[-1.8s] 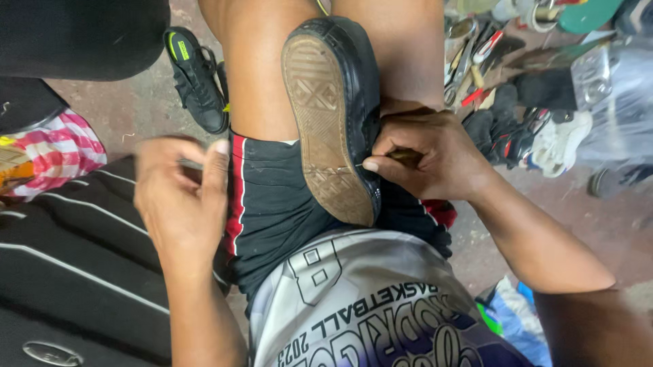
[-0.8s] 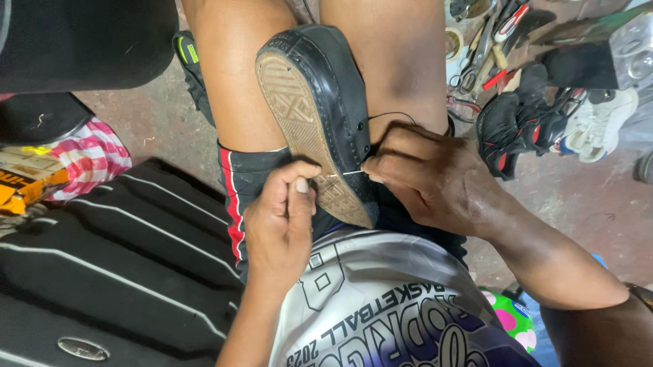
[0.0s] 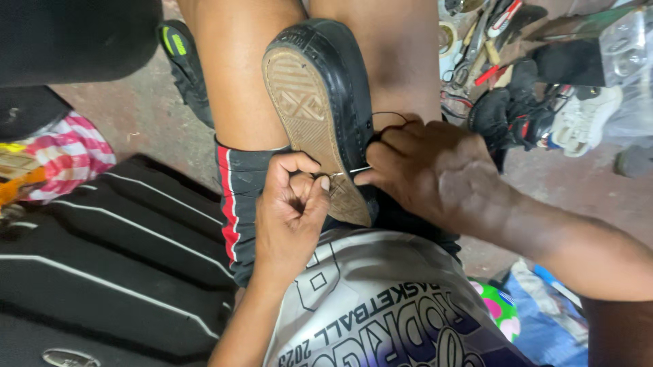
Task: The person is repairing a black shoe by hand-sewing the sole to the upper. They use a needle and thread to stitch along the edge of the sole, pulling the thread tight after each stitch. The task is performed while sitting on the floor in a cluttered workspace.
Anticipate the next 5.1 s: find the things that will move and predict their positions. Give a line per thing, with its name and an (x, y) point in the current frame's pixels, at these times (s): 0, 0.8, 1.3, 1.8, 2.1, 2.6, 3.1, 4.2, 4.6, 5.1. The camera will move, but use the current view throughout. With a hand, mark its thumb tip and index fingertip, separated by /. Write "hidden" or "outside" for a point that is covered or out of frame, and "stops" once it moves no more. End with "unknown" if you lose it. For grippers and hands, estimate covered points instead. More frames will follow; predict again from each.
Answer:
black shoe with tan sole: (320, 117) (319, 117) (328, 114) (338, 117) (339, 117) (333, 119) (327, 112) (323, 124) stops
wooden-handled sewing awl: (367, 168) (419, 157) (444, 172) (404, 192) (449, 193) (438, 190) (373, 185) (403, 183) (384, 178) (383, 184)
thin black thread: (390, 113) (410, 105) (423, 106) (400, 121) (402, 148) (388, 160) hidden (425, 85) (425, 88) (425, 93)
left hand: (326, 181)/(313, 172) (361, 190)/(315, 157) (390, 192)/(386, 169) (338, 181)/(331, 140) (337, 202)/(343, 149) (368, 190)/(335, 126) (381, 211)/(364, 120) (312, 205)/(298, 179) (293, 202)/(293, 200) (255, 199)/(224, 236)
right hand: (360, 175)/(387, 165) (415, 158)/(467, 150) (406, 188)/(467, 174) (389, 195)/(398, 170) (420, 206)/(422, 197) (393, 195)/(400, 187) (383, 176)/(390, 177) (361, 213)/(374, 150) (342, 198)/(354, 149) (343, 193)/(354, 160)

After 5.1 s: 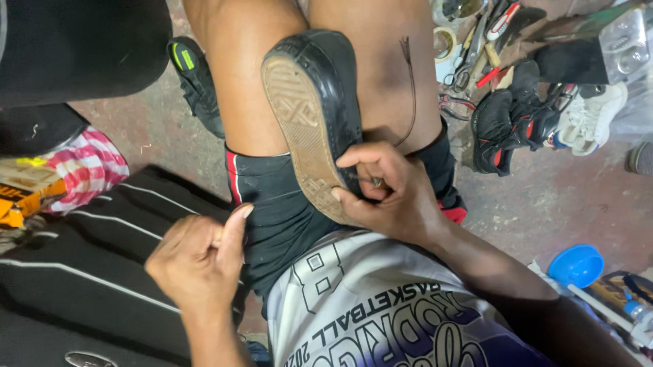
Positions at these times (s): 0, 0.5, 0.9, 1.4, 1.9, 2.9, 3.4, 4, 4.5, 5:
black shoe with tan sole: (314, 122) (315, 127) (319, 123) (314, 125) (316, 123) (309, 128) (317, 132) (318, 210) (340, 244) (350, 271)
wooden-handled sewing awl: (377, 182) (405, 183) (376, 193) (399, 179) (392, 174) (383, 189) (396, 161) (409, 218) (455, 269) (442, 250)
thin black thread: (412, 92) (410, 96) (419, 88) (413, 87) (416, 95) (399, 94) (390, 86) (337, 246) (366, 350) (348, 318)
left hand: (252, 203)/(223, 240) (308, 198)/(276, 157) (320, 187)/(302, 202) (340, 163)/(297, 193) (335, 162)/(301, 194) (344, 150)/(294, 187) (326, 193)/(304, 194) (334, 258)/(303, 284) outside (308, 357)/outside
right hand: (338, 194)/(346, 160) (377, 217)/(394, 126) (338, 233)/(347, 153) (352, 205)/(353, 160) (416, 175)/(409, 163) (341, 205)/(355, 184) (367, 196)/(379, 158) (382, 262)/(389, 218) (423, 313)/(438, 282) (428, 291)/(428, 246)

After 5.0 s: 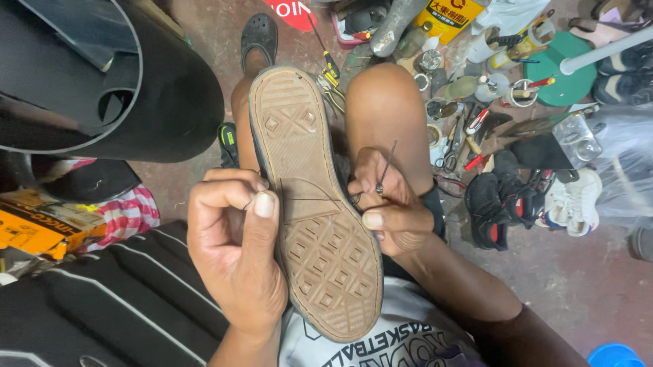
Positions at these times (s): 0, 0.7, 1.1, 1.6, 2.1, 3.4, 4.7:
black shoe with tan sole: (314, 202) (307, 169) (311, 152) (315, 147) (307, 142) (310, 143) (306, 137)
wooden-handled sewing awl: (380, 188) (373, 182) (374, 177) (367, 180) (358, 175) (378, 167) (336, 171)
thin black thread: (301, 200) (288, 175) (293, 165) (263, 122) (310, 175) (295, 170) (299, 167)
left hand: (269, 197)/(257, 209) (256, 181)/(248, 191) (241, 157)/(255, 168) (248, 164)/(252, 173) (324, 189)/(299, 174) (316, 182)/(293, 177) (316, 177)/(287, 174)
right hand: (371, 219)/(371, 188) (348, 209)/(357, 182) (342, 200)/(350, 170) (342, 197)/(346, 172) (337, 200)/(332, 170) (393, 179)/(385, 161) (383, 200)/(352, 163)

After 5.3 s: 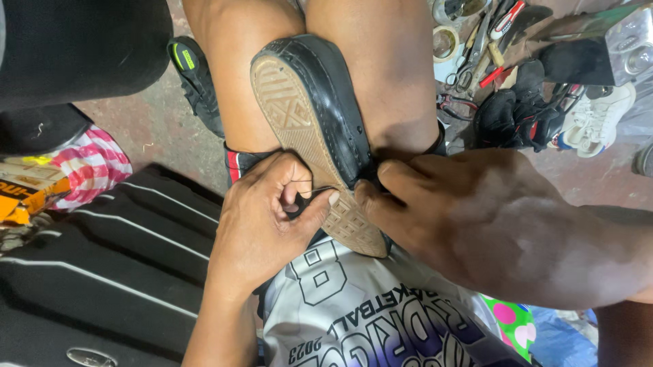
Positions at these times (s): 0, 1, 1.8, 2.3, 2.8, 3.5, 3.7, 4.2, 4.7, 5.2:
wooden-handled sewing awl: hidden hidden (365, 169) (390, 160) (373, 170) (397, 159) (399, 160) (405, 160) (407, 169) (412, 168)
thin black thread: (308, 186) (310, 184) (309, 184) (313, 188) (312, 227) (309, 174) (316, 175) (319, 152) stops
left hand: (332, 198)/(294, 198) (333, 195)/(296, 194) (331, 195)/(290, 194) (294, 200)/(241, 220) (297, 313)/(238, 311) (221, 193)/(199, 187) (298, 192)/(294, 186) (338, 180)/(327, 173) (338, 187)/(327, 171) (349, 196)/(329, 169)
right hand: (414, 231)/(384, 199) (405, 212)/(376, 178) (418, 180)/(372, 160) (352, 202)/(371, 141) (345, 213)/(354, 156) (377, 171)/(375, 156) (373, 170)/(376, 157) (376, 171)/(382, 159) (386, 181)/(386, 160) (390, 176)/(395, 165)

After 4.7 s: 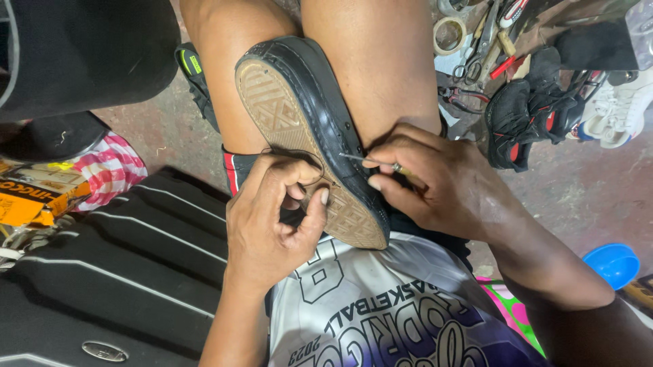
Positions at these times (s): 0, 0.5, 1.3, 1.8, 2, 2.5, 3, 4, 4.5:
black shoe with tan sole: (310, 141) (309, 141) (308, 144) (310, 144) (309, 141) (309, 141) (312, 139) (295, 142) (314, 153)
wooden-handled sewing awl: (394, 167) (396, 165) (395, 183) (415, 169) (426, 171) (395, 163) (368, 179) (374, 178) (396, 183)
thin black thread: (311, 158) (310, 158) (309, 163) (312, 166) (316, 181) (379, 136) (381, 130) (331, 89) (306, 163)
left hand: (325, 187)/(310, 173) (336, 197)/(313, 170) (358, 214)/(311, 176) (370, 203)/(310, 173) (366, 201)/(307, 170) (369, 205)/(309, 170) (369, 205)/(310, 170) (299, 188)/(293, 183) (304, 201)/(270, 167)
right hand: (374, 180)/(373, 159) (375, 175)/(379, 164) (381, 200)/(374, 186) (396, 181)/(383, 190) (417, 188)/(409, 198) (412, 159)/(398, 150) (393, 180)/(378, 168) (371, 229)/(378, 181) (360, 220)/(366, 152)

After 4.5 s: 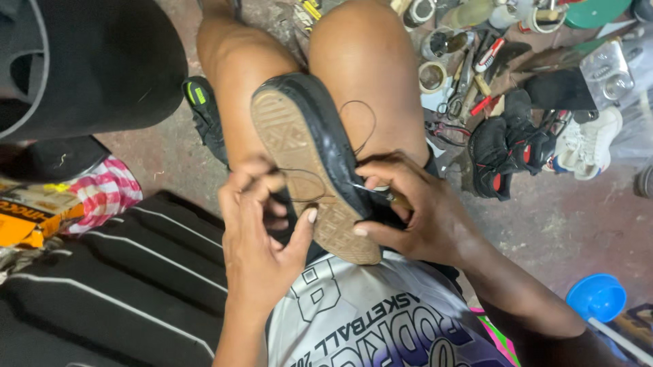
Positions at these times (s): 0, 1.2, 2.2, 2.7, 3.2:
black shoe with tan sole: (314, 168) (326, 161) (320, 176) (318, 174) (316, 158)
wooden-handled sewing awl: (390, 196) (397, 178) (414, 213) (403, 195) (405, 190)
thin black thread: (306, 178) (310, 180) (315, 231) (332, 226) (292, 160)
left hand: (305, 213)/(274, 180) (199, 200)/(217, 205) (288, 256)/(273, 241) (341, 246)/(288, 287) (241, 235)/(231, 243)
right hand: (357, 230)/(362, 167) (375, 207)/(373, 157) (379, 230)/(395, 194) (367, 222)/(381, 185) (368, 215)/(387, 181)

